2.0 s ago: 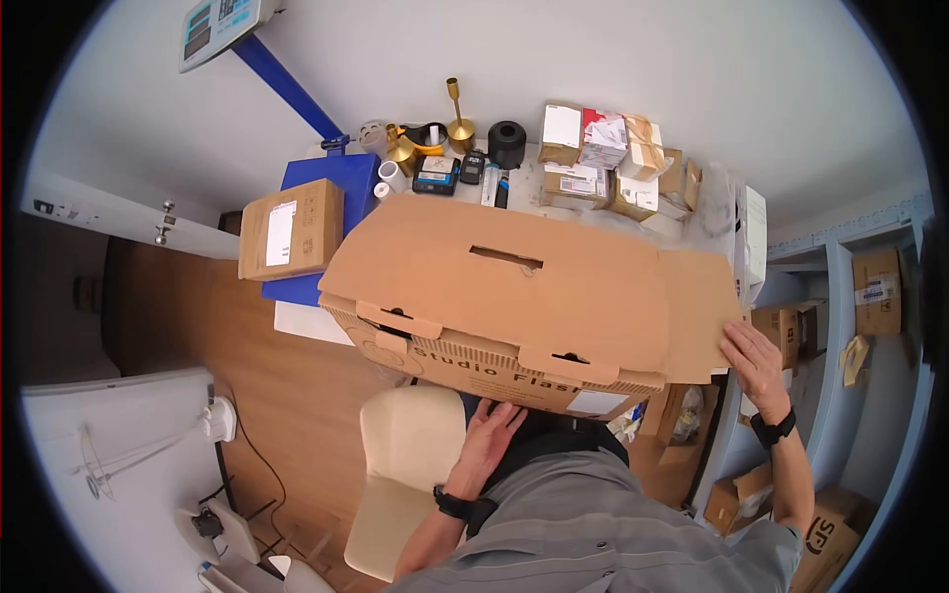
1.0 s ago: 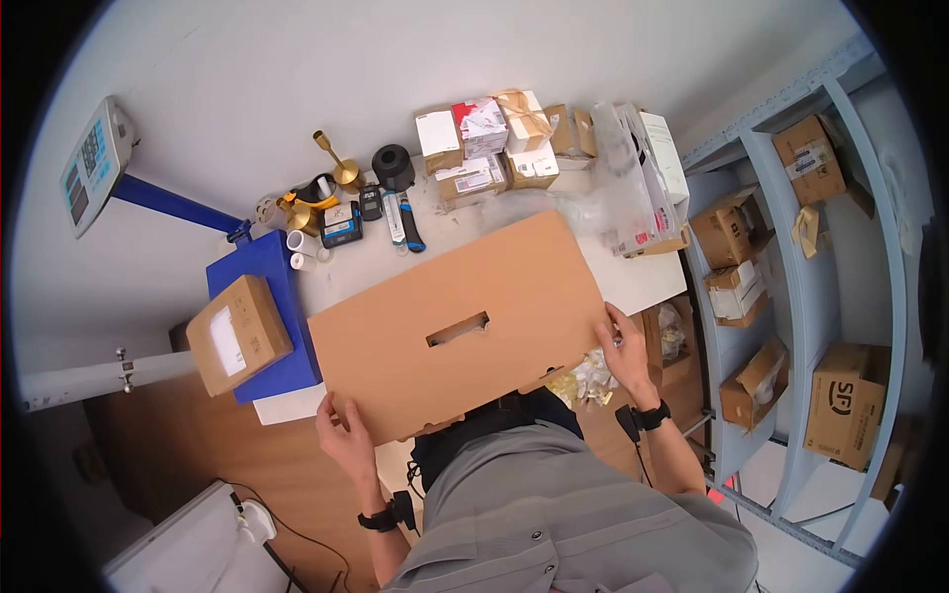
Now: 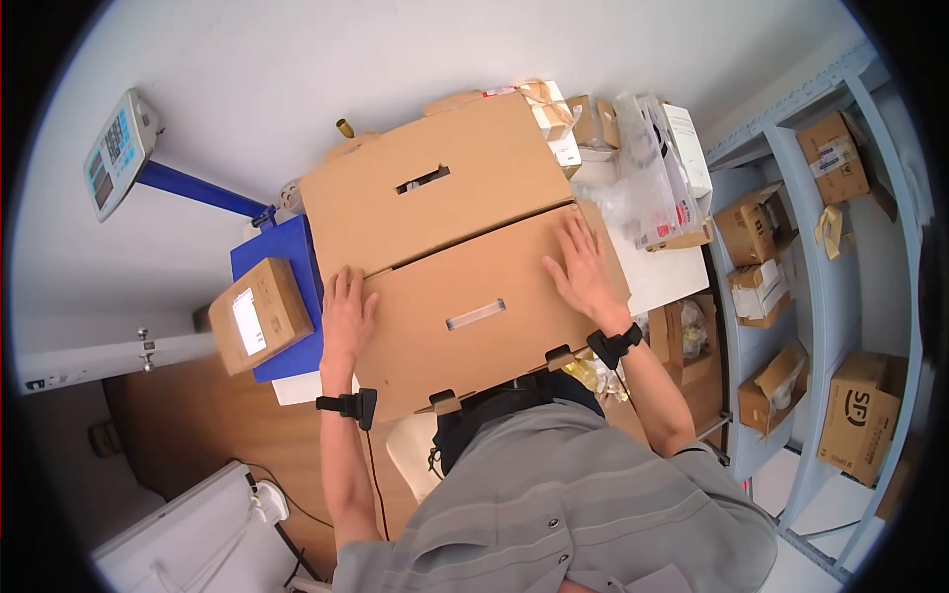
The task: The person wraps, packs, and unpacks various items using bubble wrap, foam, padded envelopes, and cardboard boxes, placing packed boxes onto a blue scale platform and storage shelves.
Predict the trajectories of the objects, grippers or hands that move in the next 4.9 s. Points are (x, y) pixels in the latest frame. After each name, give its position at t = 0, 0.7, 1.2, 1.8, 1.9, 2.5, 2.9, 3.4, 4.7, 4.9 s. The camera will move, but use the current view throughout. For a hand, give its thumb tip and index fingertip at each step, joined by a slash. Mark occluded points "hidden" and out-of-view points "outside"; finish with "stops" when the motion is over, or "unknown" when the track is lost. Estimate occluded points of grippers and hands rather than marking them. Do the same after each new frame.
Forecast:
large brown cardboard box with handle slot: (472, 304) (501, 278) (492, 301) (492, 300) (486, 300) (468, 310) (465, 310) (472, 306) stops
left hand: (371, 297)/(358, 271) (394, 375)/(380, 363) (448, 508)/(426, 483) (439, 486)/(417, 452) stops
right hand: (547, 262)/(560, 227) (668, 277)/(632, 267) (644, 309)/(615, 325) (562, 302)/(555, 291) (542, 298)/(531, 289) (525, 302)/(518, 297) (535, 299)/(526, 296) (544, 270)/(556, 257) (512, 287)/(524, 306) (503, 306)/(519, 292)

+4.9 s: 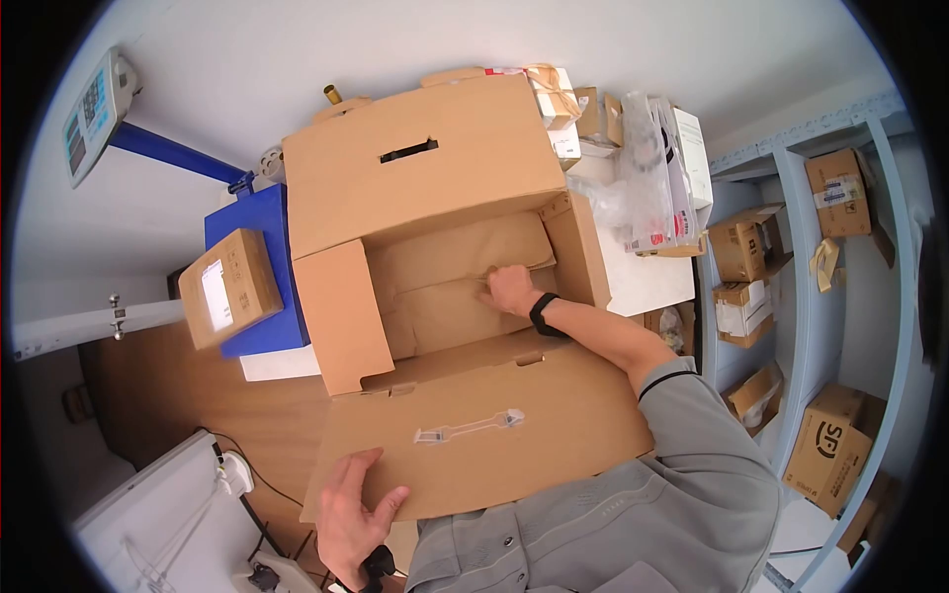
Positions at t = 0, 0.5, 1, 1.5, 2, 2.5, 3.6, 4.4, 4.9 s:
large brown cardboard box with handle slot: (451, 292) (448, 293) (448, 295) (448, 295) (449, 287) (456, 285) (475, 289) (440, 277) (443, 279)
left hand: (406, 490)/(378, 455) (406, 492)/(376, 456) (407, 493)/(377, 458) (409, 495)/(379, 460) (384, 472)/(360, 439) (352, 407)/(332, 380) (364, 445)/(346, 417) (328, 304)/(296, 298) (327, 304)/(302, 302)
right hand: (482, 297)/(499, 283) (495, 279)/(498, 274) (493, 275)/(499, 261) (487, 272)/(495, 279) (507, 279)/(506, 282) (516, 228)/(519, 221) (627, 296)/(588, 308) (582, 291)/(590, 263) (581, 291)/(590, 266)

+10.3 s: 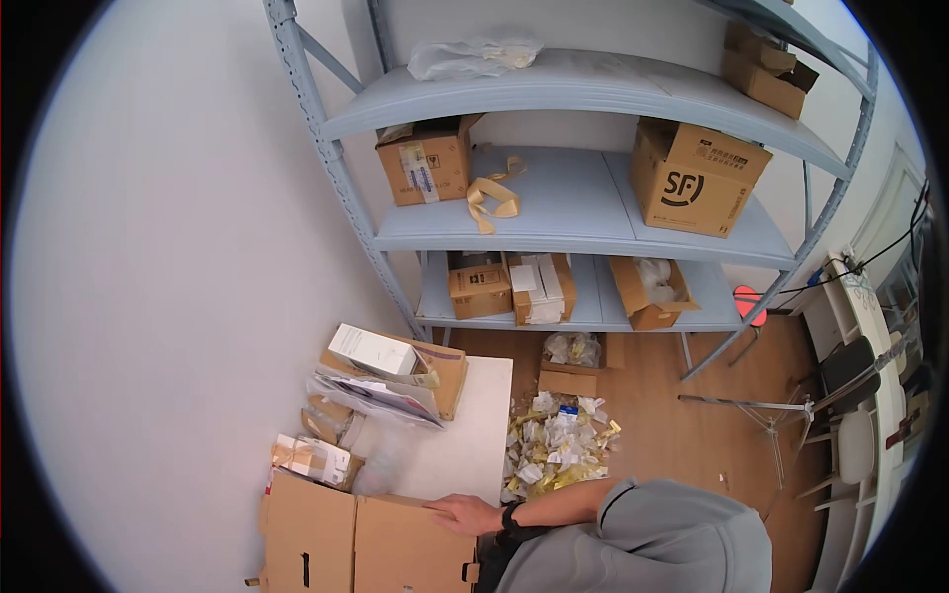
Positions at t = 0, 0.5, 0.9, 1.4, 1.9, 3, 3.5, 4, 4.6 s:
large brown cardboard box with handle slot: hidden hidden hidden outside (393, 592) outside outside outside outside

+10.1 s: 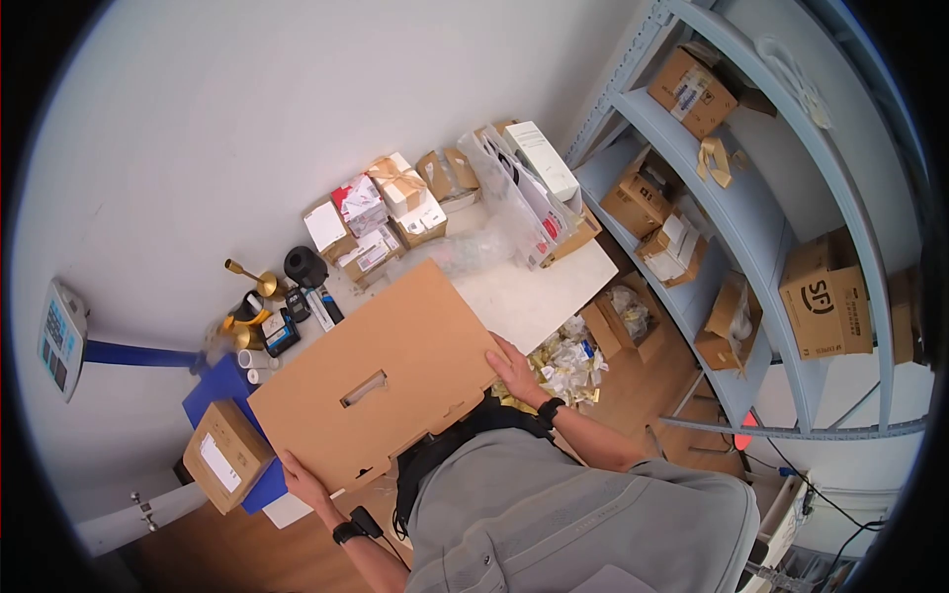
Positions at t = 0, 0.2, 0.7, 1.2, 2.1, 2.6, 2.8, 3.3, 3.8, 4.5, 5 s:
large brown cardboard box with handle slot: (371, 382) (370, 385) (369, 388) (372, 381) (551, 393) (763, 282) (789, 262) (864, 257) (862, 201) (840, 210) (738, 299)
left hand: (284, 452)/(289, 450) (286, 453)/(292, 452) (285, 452)/(290, 454) (287, 451)/(289, 453) outside/(594, 24) unknown
right hand: (488, 354)/(489, 333) (490, 353)/(491, 334) (492, 350)/(485, 338) (500, 339)/(492, 340) (657, 385)/(635, 341) unknown

